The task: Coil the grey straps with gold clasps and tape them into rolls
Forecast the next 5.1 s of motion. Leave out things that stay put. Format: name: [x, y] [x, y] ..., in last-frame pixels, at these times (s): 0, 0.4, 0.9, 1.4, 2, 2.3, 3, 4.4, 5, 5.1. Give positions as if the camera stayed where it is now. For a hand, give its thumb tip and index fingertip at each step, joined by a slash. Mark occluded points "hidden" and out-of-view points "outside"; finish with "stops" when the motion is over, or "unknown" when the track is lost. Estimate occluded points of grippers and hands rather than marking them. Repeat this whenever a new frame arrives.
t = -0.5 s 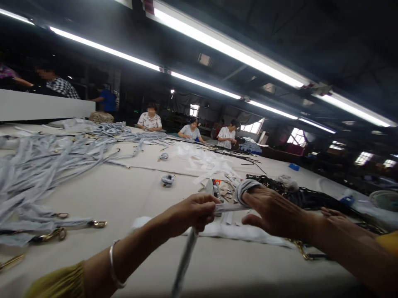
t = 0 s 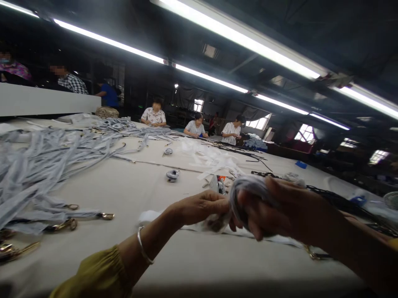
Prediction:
grey strap with gold clasps: [244, 197] [233, 157] [212, 201] [215, 240] [216, 243] [212, 247] [204, 244] [190, 241] [183, 235] [183, 232]
left hand: [231, 201]/[236, 226] [219, 186]/[225, 187] [204, 224]/[204, 224] [197, 232]/[195, 244] [212, 248]/[215, 244] [212, 249]/[213, 241] [201, 247]/[206, 244] [187, 255]/[194, 250] [187, 251]/[191, 249] [185, 252]/[191, 247]
right hand: [267, 179]/[243, 203] [241, 151]/[228, 147] [208, 226]/[218, 216] [215, 220]/[217, 258] [219, 217]/[220, 244] [219, 219]/[211, 245] [213, 219]/[202, 244] [193, 234]/[190, 231] [186, 239]/[187, 235] [186, 238]/[188, 235]

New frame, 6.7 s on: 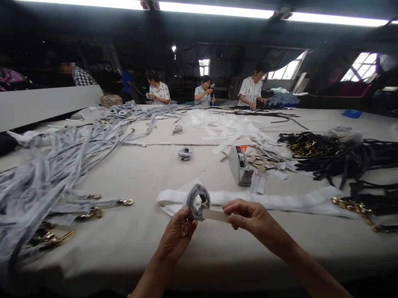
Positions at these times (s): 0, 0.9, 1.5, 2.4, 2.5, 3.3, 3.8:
grey strap with gold clasps: [198, 203] [206, 213] [207, 231] [219, 244] [218, 243] [211, 213] [205, 205]
small cardboard strip: [216, 215] [207, 224] [213, 229] [217, 231] [213, 229] [203, 210] [197, 202]
left hand: [189, 210]/[188, 208] [205, 225]/[204, 222] [209, 243]/[209, 242] [216, 232]/[212, 234] [215, 229]/[212, 232] [204, 211]/[204, 214] [197, 203]/[199, 207]
right hand: [228, 219]/[227, 216] [222, 237]/[207, 234] [213, 237]/[213, 227] [218, 223]/[215, 228] [216, 223]/[214, 229] [254, 163]/[254, 165] [248, 172]/[250, 176]

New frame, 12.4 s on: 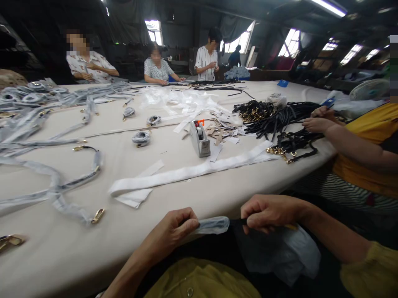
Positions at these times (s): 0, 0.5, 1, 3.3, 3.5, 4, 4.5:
grey strap with gold clasps: [213, 225] [218, 216] [208, 207] hidden hidden hidden [172, 225]
left hand: [198, 220]/[192, 233] [209, 220]/[206, 228] [192, 204]/[193, 208] unknown
right hand: [248, 227]/[249, 233] [243, 210]/[244, 216] [237, 224]/[232, 232] unknown

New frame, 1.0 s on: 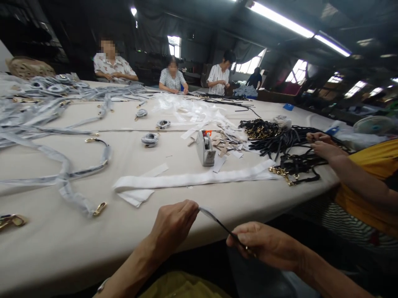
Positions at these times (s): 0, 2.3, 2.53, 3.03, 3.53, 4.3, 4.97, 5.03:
grey strap with gold clasps: [210, 215] hidden hidden hidden [178, 226] [196, 157] [191, 188] [191, 195]

